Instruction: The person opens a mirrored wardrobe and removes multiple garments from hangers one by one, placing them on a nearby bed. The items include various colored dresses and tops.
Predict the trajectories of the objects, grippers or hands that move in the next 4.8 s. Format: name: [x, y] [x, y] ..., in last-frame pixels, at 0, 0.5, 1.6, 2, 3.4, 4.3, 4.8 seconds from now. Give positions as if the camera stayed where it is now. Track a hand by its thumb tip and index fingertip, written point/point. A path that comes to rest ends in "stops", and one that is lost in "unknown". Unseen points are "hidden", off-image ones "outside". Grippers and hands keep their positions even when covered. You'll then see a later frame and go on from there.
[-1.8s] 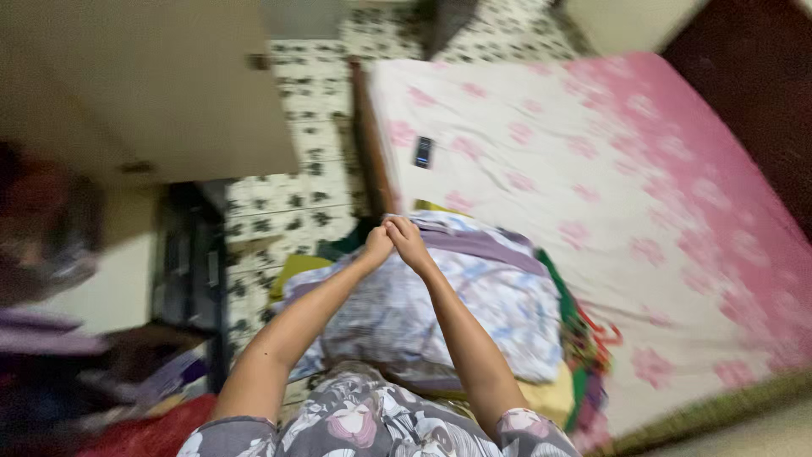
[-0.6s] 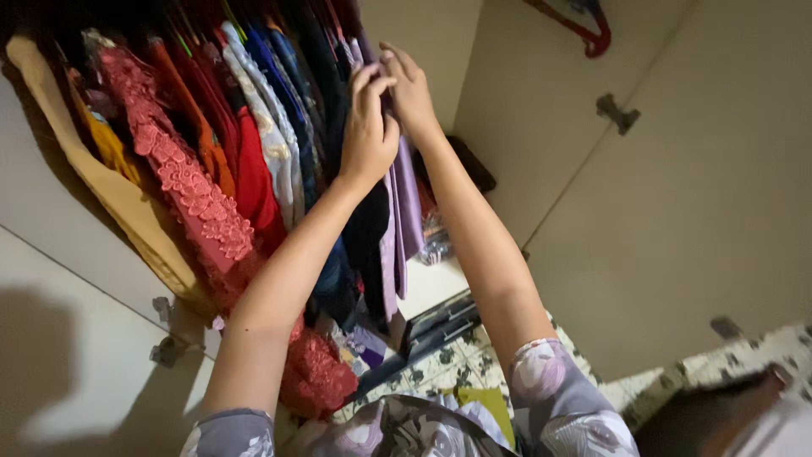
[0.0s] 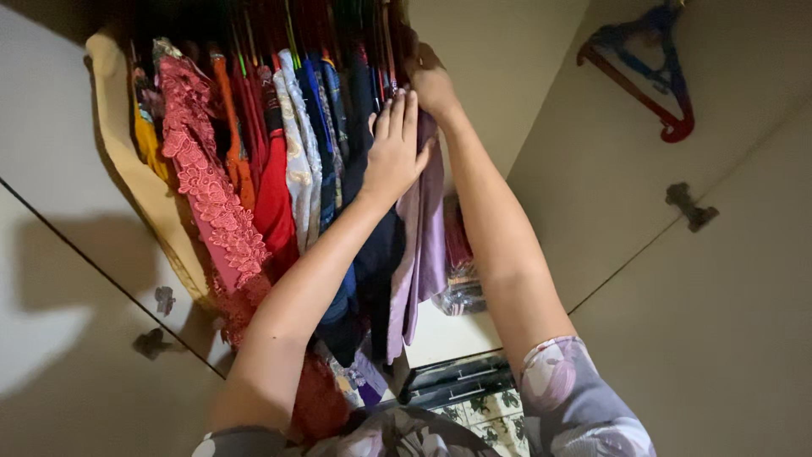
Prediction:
purple satin dress on a yellow hanger: [430, 216] [433, 188] [500, 361] outside outside outside outside
left hand: [431, 143]/[407, 94] [435, 154]/[418, 114] [466, 383]/[476, 374] outside unknown
right hand: [410, 56]/[410, 48] [438, 42]/[441, 36] [569, 377]/[575, 366] outside unknown

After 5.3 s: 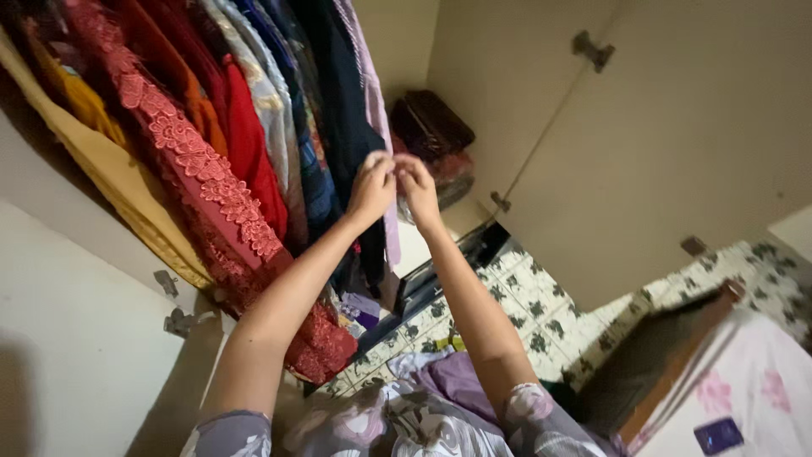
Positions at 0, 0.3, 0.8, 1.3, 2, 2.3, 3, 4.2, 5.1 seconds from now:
lilac lace dress on a red hanger: [381, 140] [381, 140] [381, 140] [391, 125] [422, 113] [450, 174] [533, 350] [614, 388] [613, 410]
left hand: [393, 169]/[395, 156] [395, 89]/[396, 51] [371, 47]/[350, 12] [368, 55]/[353, 20] [371, 55]/[363, 18] [408, 100]/[398, 57] [592, 336]/[605, 324] [622, 348]/[595, 307] [581, 362]/[593, 332]
right hand: [402, 173]/[398, 160] [399, 64]/[389, 51] outside outside [430, 3]/[427, 8] [489, 115]/[488, 105] [669, 347]/[645, 349] outside outside

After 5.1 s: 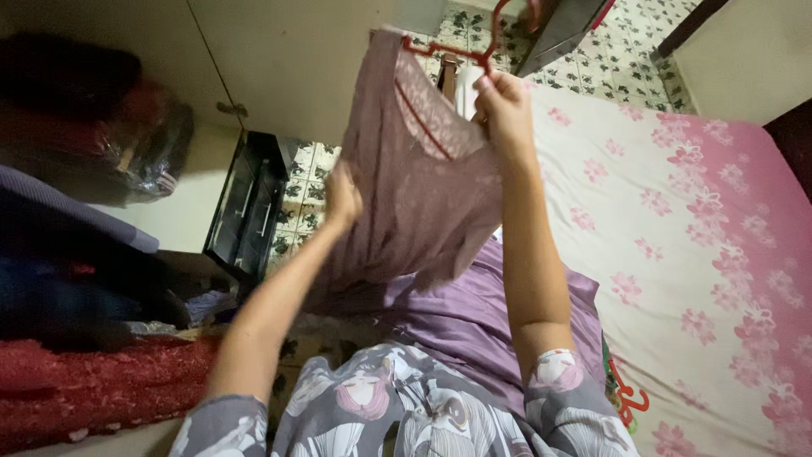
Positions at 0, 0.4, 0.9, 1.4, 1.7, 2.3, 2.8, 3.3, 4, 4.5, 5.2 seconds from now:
lilac lace dress on a red hanger: [406, 203] [435, 204] [474, 193] [526, 292] [585, 324] [289, 276] stops
dark dotted top on an orange hanger: [76, 209] [76, 209] [76, 209] [76, 209] [76, 209] [76, 209] [76, 209] [76, 209] outside outside [193, 155]
left hand: [349, 190]/[336, 161] [382, 205]/[387, 194] [436, 149]/[446, 127] [534, 250]/[549, 241] [596, 289]/[610, 284] [593, 307]/[600, 308] [409, 201]/[409, 206] [59, 161]/[52, 137] outside outside outside
right hand: [480, 77]/[475, 87] [534, 99]/[530, 106] [635, 164]/[624, 165] [649, 284]/[639, 284] [787, 370]/[772, 364] [620, 306]/[618, 295] [406, 200]/[400, 202] [106, 141]/[97, 145] outside outside [134, 1]/[151, 10]

